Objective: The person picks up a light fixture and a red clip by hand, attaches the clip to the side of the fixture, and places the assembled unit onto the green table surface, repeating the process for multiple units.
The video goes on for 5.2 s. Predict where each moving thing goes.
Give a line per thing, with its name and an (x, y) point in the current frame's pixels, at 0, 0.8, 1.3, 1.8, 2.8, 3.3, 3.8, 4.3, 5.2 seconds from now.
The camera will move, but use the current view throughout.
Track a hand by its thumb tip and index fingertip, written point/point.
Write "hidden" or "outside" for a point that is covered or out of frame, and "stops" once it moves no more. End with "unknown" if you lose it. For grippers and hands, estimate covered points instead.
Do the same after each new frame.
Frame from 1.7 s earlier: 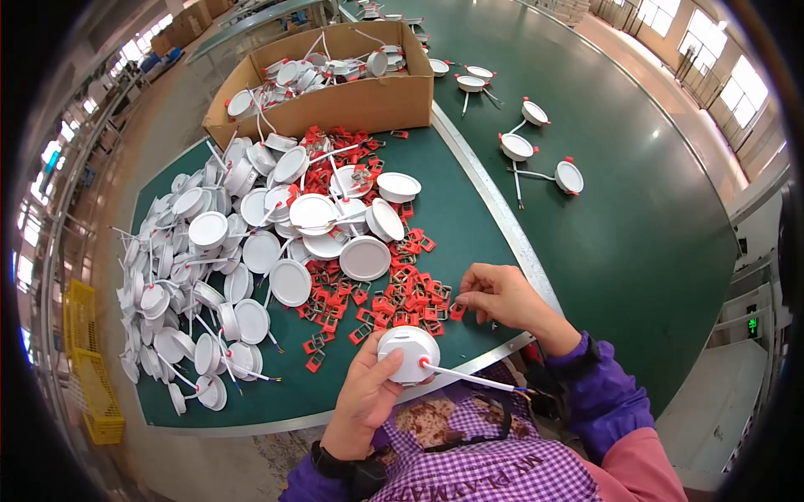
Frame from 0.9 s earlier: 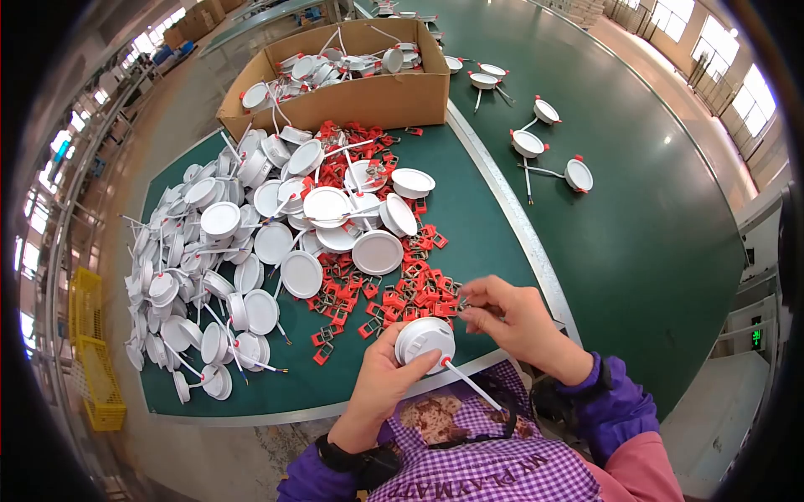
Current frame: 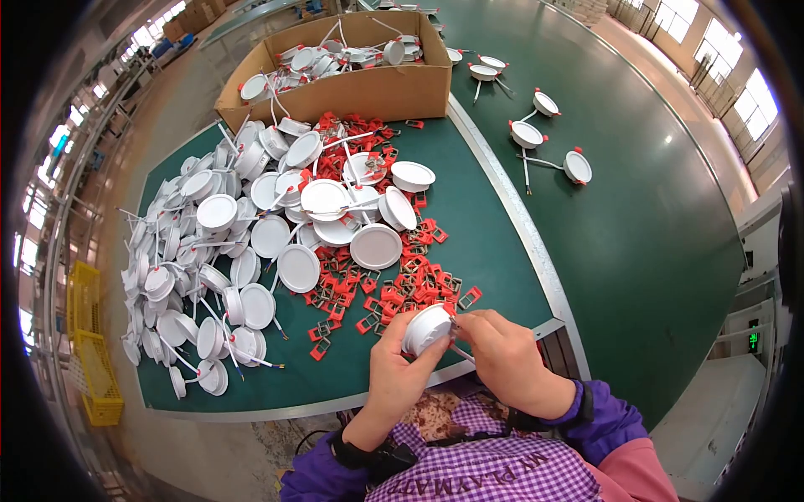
white round light fixture: (428, 330) (491, 287) (586, 177) stops
white round light fixture: (376, 246) (376, 246) (382, 252) (383, 246) (300, 299) (360, 316) (404, 320) (416, 317) (432, 334)
red spring clip: (450, 310) (508, 269) hidden hidden hidden hidden hidden hidden hidden
red spring clip: hidden hidden (456, 292) (442, 290) (419, 286) (414, 277) (423, 295) (435, 294) (454, 307)
left hand: (444, 339)/(432, 318) (456, 324)/(447, 277) (391, 244)/(353, 234) (412, 242)/(367, 244) (310, 315)/(268, 291) (355, 337)/(329, 302) (419, 326)/(394, 301) (427, 324)/(405, 296) (442, 346)/(428, 311)
right hand: (472, 337)/(460, 318) (514, 293)/(508, 265) (466, 290)/(470, 276) (450, 296)/(451, 282) (430, 292)/(430, 282) (426, 283)/(431, 272) (449, 325)/(440, 303) (459, 324)/(446, 303) (459, 334)/(459, 294)

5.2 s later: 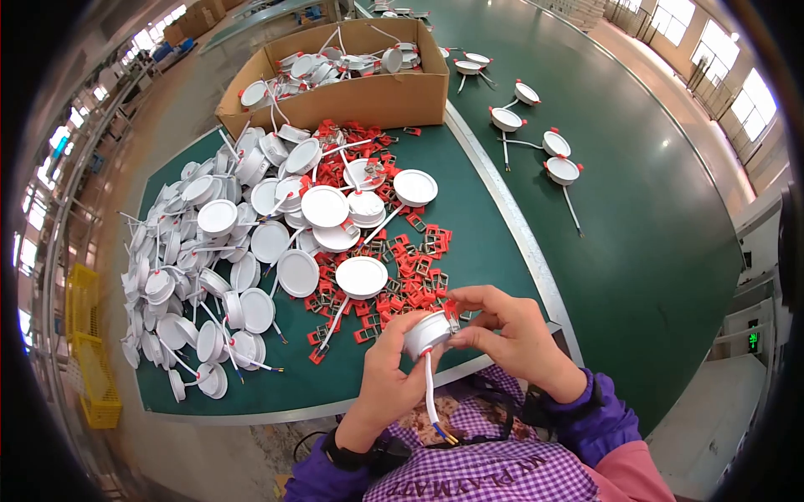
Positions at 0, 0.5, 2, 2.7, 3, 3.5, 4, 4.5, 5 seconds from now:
white round light fixture: (428, 335) (427, 310) (423, 340) (431, 338) (489, 283) (577, 185) stops
white round light fixture: (362, 276) (362, 276) (362, 276) (362, 276) (362, 276) (362, 269) (323, 278) (408, 316) (423, 317)
red spring clip: hidden hidden (442, 314) (462, 309) (508, 256) hidden hidden hidden hidden
left hand: (439, 347)/(424, 313) (426, 328)/(406, 294) (434, 345)/(422, 319) (452, 351)/(444, 323) (452, 324)/(441, 286) (362, 292)/(361, 261) (321, 299)/(309, 274) (398, 323)/(401, 307) (424, 328)/(417, 307)
right hand: (455, 335)/(455, 296) (466, 299)/(464, 285) (456, 345)/(452, 323) (469, 329)/(461, 293) (517, 273)/(507, 258) (472, 306)/(461, 299) (470, 306)/(472, 300) (478, 315)/(477, 307) (472, 300)/(472, 290)

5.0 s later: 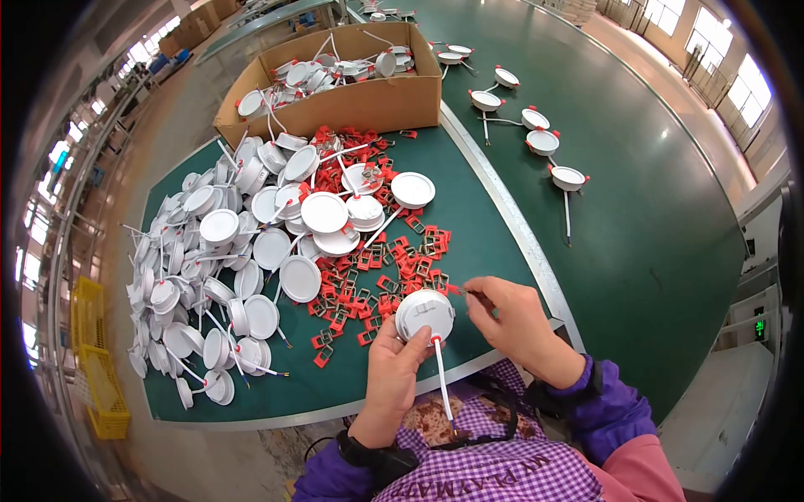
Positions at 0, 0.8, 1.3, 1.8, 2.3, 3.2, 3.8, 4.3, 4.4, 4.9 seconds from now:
white round light fixture: (425, 318) (419, 313) (412, 326) (389, 328) (398, 337) (432, 344) (422, 335) (427, 332) (425, 332) (424, 350)
red spring clip: (455, 290) (445, 303) (441, 311) (421, 337) (430, 343) (456, 360) hidden hidden hidden hidden
red spring clip: hidden hidden hidden hidden (442, 277) (437, 306) (431, 309) (436, 307) (434, 306) (441, 319)
left hand: (425, 328)/(419, 308) (426, 328)/(414, 305) (418, 336)/(406, 314) (394, 336)/(384, 314) (388, 337)/(394, 327) (423, 359)/(431, 318) (429, 345)/(415, 322) (432, 341)/(416, 318) (436, 343)/(419, 320) (436, 359)/(429, 329)
right hand: (472, 299)/(472, 289) (452, 315)/(453, 308) (440, 326)/(443, 305) (454, 283)/(454, 269) (463, 286)/(454, 277) (447, 317)/(448, 312) (445, 326)/(445, 314) (455, 332)/(449, 316) (453, 332)/(445, 317) (453, 346)/(455, 328)

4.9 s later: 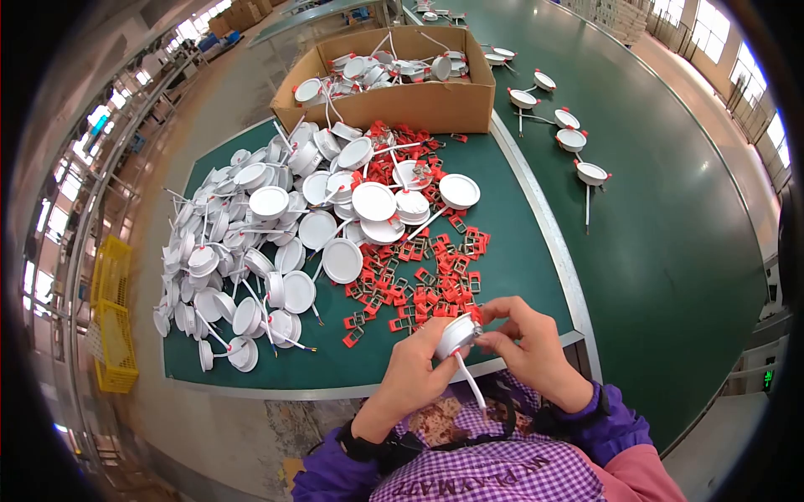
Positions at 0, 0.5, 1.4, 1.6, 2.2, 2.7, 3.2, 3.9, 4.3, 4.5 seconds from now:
white round light fixture: (457, 336) (467, 307) (609, 160) stops
white round light fixture: (459, 191) (459, 191) (465, 183) (467, 188) (424, 159) (429, 285) (430, 293) (433, 291) (428, 287) (432, 283)
red spring clip: (474, 312) (488, 305) hidden hidden hidden hidden hidden hidden hidden hidden
red spring clip: hidden hidden hidden (480, 279) (498, 260) (463, 274) (462, 288) (465, 282) (459, 277) (465, 272)
left hand: (463, 351)/(461, 321) (474, 341)/(475, 317) (476, 215)/(470, 185) (466, 202)/(463, 180) (427, 178)/(416, 147) (428, 296)/(420, 281) (433, 307)/(417, 288) (440, 306)/(427, 284) (437, 302)/(422, 281) (440, 298)/(424, 274)
right hand: (481, 340)/(486, 323) (496, 328)/(498, 310) (540, 264)/(537, 257) (486, 286)/(489, 281) (495, 264)/(499, 268) (470, 287)/(478, 280) (465, 301)/(468, 290) (466, 299)/(470, 291) (464, 293)/(464, 287) (469, 284)/(468, 274)

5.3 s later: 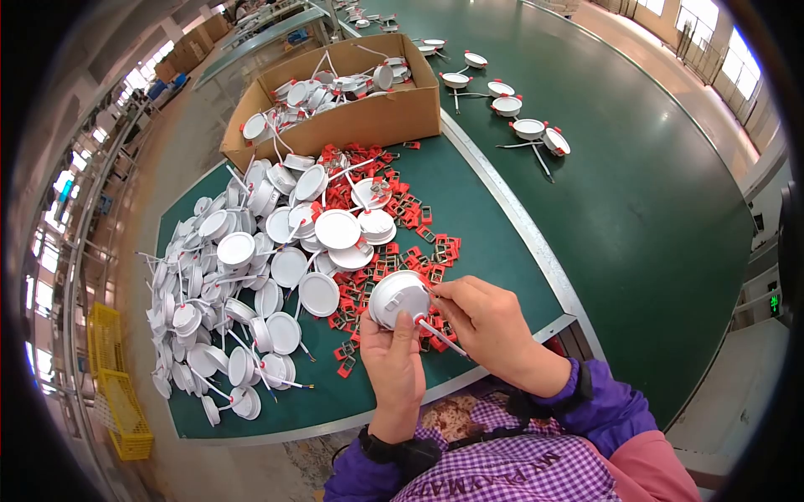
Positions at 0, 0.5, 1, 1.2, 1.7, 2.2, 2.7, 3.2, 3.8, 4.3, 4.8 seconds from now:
white round light fixture: (400, 300) (406, 303) (407, 308) (404, 311) (410, 290) (396, 336) (412, 348) (414, 349) (415, 349) (419, 348) (430, 351)
red spring clip: (427, 286) (434, 284) (436, 280) (436, 283) (443, 299) hidden hidden hidden hidden hidden hidden
red spring clip: hidden hidden hidden hidden hidden (460, 316) (461, 313) (436, 326) (436, 324) (443, 324) (459, 323)
left hand: (402, 314)/(388, 293) (416, 315)/(400, 296) (416, 318)/(401, 301) (408, 321)/(393, 297) (421, 324)/(400, 282) (388, 337)/(379, 314) (419, 354)/(403, 332) (428, 356)/(412, 333) (432, 353)/(417, 332) (434, 356)/(422, 332) (446, 364)/(435, 338)
right hand: (439, 303)/(440, 292) (443, 300)/(447, 296) (442, 300)/(453, 281) (439, 307)/(441, 279) (440, 289)/(437, 296) (467, 322)/(463, 310) (470, 317)/(469, 318) (449, 340)/(450, 331) (457, 346)/(448, 331) (452, 341)/(451, 330) (464, 342)/(461, 310)

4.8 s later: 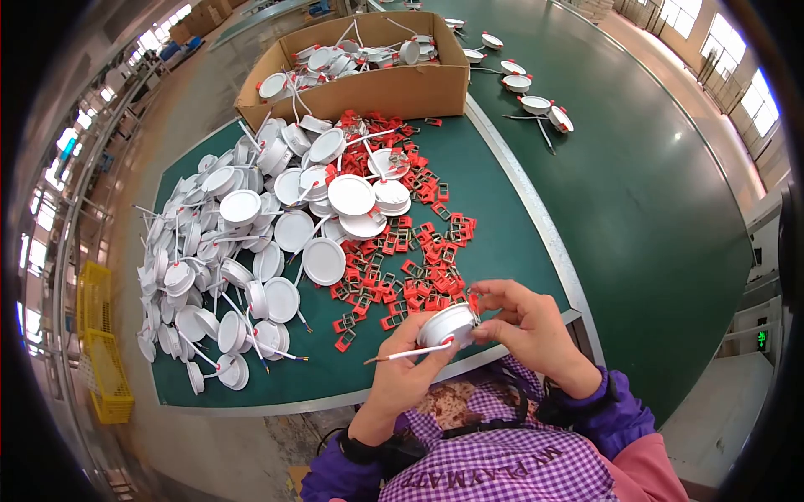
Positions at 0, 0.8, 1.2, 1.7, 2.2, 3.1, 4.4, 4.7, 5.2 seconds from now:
white round light fixture: (447, 328) (580, 150) stops
white round light fixture: (323, 261) (329, 259) (316, 284) (349, 320) (415, 310) (424, 304) (391, 333) (369, 332) (389, 333)
red spring clip: hidden (478, 296) (482, 298) (496, 290) (473, 292) (451, 298) hidden (400, 345) (416, 352)
left hand: (456, 344)/(447, 316) (349, 268)/(314, 234) (320, 278)/(303, 259) (346, 319)/(358, 296) (414, 312)/(403, 289) (435, 312)/(420, 296) (402, 343)/(383, 318) (369, 340)/(355, 314) (379, 340)/(378, 313)
right hand: (478, 322)/(477, 290) (486, 297)/(485, 291) (493, 312)/(491, 306) (501, 297)/(506, 294) (480, 300)/(484, 293) (457, 309)/(458, 302) (463, 279)/(466, 265) (465, 283)/(471, 270) (483, 286)/(472, 267)

